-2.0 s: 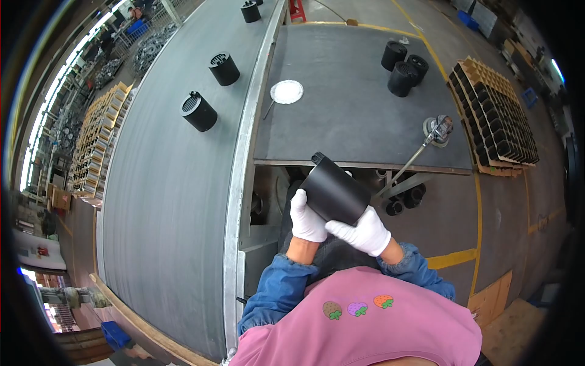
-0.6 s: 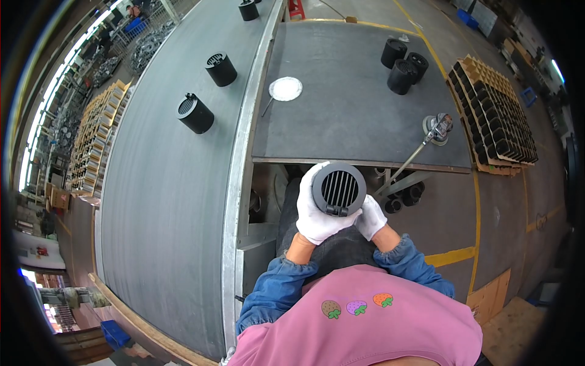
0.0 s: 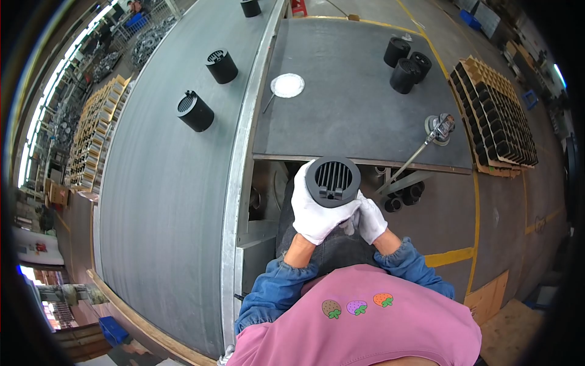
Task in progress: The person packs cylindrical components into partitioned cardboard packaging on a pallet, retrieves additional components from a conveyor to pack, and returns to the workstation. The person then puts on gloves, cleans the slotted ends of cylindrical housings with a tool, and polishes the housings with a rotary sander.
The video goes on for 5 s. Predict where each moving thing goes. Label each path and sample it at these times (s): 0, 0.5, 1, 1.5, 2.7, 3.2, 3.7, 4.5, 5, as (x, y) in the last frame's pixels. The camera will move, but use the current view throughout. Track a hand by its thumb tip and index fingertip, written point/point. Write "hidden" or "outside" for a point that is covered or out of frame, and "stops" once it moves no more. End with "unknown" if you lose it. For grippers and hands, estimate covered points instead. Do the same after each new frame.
black cylindrical slotted housing: (333, 183) (315, 177) (253, 162) (238, 152) (290, 105) stops
thin metal file: (270, 102) (270, 102) (270, 102) hidden (305, 93) (303, 97) (304, 96) stops
left hand: (356, 202)/(320, 164) (342, 197)/(305, 161) (295, 182)/(256, 161) (277, 170)/(240, 154) (316, 129)/(292, 109) stops
right hand: (360, 188)/(341, 209) (349, 185)/(342, 210) (284, 118)/(280, 113) (268, 115)/(267, 114) (311, 85)/(311, 78) (300, 92)/(301, 88) (299, 89)/(300, 85) (307, 75)/(307, 70) (311, 86)/(310, 78)

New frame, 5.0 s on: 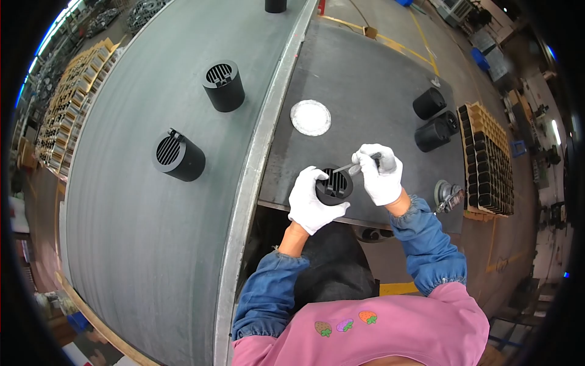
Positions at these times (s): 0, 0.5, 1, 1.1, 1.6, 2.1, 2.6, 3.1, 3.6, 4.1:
black cylindrical slotted housing: (334, 186) (333, 187) (328, 200) (328, 201) (324, 204) (321, 206) (365, 159) (417, 117) (420, 113) (420, 113)
thin metal file: (350, 166) (347, 157) (305, 127) (296, 125) (296, 142) (296, 142) (296, 142) (296, 142) (293, 140) (281, 135)
left hand: (343, 204)/(324, 178) (343, 204)/(323, 179) (340, 218)/(310, 178) (340, 218)/(312, 179) (337, 221)/(312, 186) (334, 224)/(308, 188) (319, 203)/(306, 180) (319, 196)/(321, 187) (316, 200)/(321, 193) (317, 200)/(321, 195)
right hand: (360, 159)/(363, 151) (364, 135)/(364, 132) (317, 143)/(308, 134) (316, 144)/(303, 136) (327, 191)/(322, 160) (329, 215)/(322, 172) (370, 168)/(379, 133) (414, 107)/(427, 94) (300, 163)/(314, 162) (290, 151)/(292, 149)

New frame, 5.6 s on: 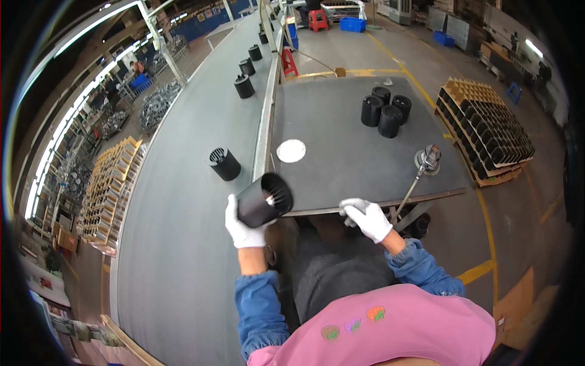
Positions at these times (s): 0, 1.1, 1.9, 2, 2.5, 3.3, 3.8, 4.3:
black cylindrical slotted housing: (264, 200) (347, 223) (340, 222) (336, 223) (331, 224) (337, 227) (344, 227) (350, 219)
left hand: (229, 197)/(246, 190) (343, 223)/(353, 216) (321, 219)/(339, 212) (321, 220)/(339, 213) (303, 222)/(324, 208) (306, 216)/(322, 202) (307, 214)/(312, 199) (348, 222)/(319, 201)
right hand: (348, 210)/(343, 207) (375, 225)/(369, 214) (368, 225)/(362, 215) (366, 227)/(360, 216) (357, 234)/(353, 216) (378, 216)/(369, 215) (368, 219)/(357, 221) (376, 211)/(363, 210)

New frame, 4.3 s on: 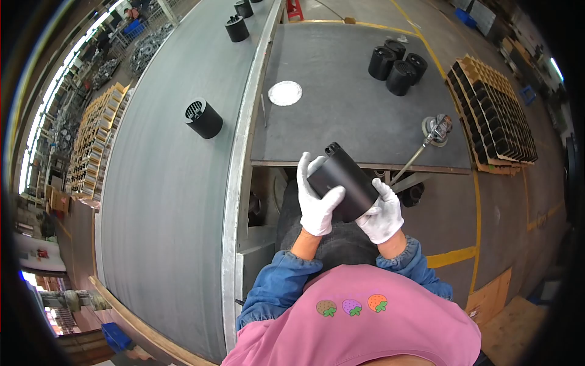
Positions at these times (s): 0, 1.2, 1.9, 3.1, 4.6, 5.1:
black cylindrical slotted housing: (343, 184) (344, 188) (339, 188) (338, 184) (343, 157) (344, 137)
left hand: (340, 188)/(307, 157) (308, 175)/(319, 169) (287, 176)/(303, 156) (299, 177)/(325, 161) (347, 187)/(324, 148) (343, 159)/(329, 129)
right hand: (375, 179)/(360, 176) (371, 179)/(359, 179) (370, 186)/(352, 186) (338, 216)/(340, 188) (399, 142)/(400, 129) (435, 121)/(452, 108)

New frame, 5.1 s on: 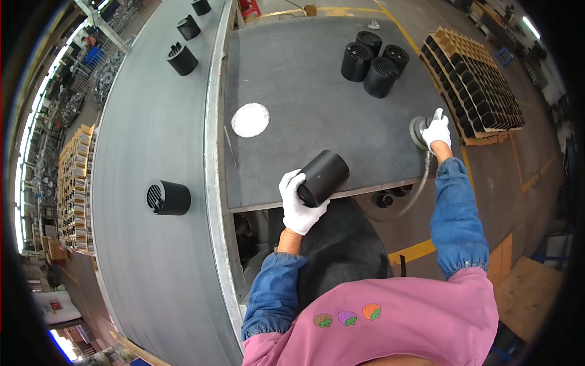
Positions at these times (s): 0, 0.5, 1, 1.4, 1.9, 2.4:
black cylindrical slotted housing: (322, 178) (312, 163) (306, 160) (309, 162) (315, 175) (320, 172)
pneumatic rotary sander: (424, 132) (388, 155) (347, 159) (347, 163) (334, 176) (350, 218)
left hand: (324, 200)/(303, 175) (316, 186)/(287, 157) (314, 182)/(285, 155) (317, 184)/(287, 156) (324, 195)/(302, 170) (323, 195)/(299, 168)
right hand: (423, 125)/(440, 108) (392, 161)/(403, 128) (354, 174)/(353, 140) (354, 180)/(354, 142) (341, 186)/(335, 145) (356, 227)/(342, 188)

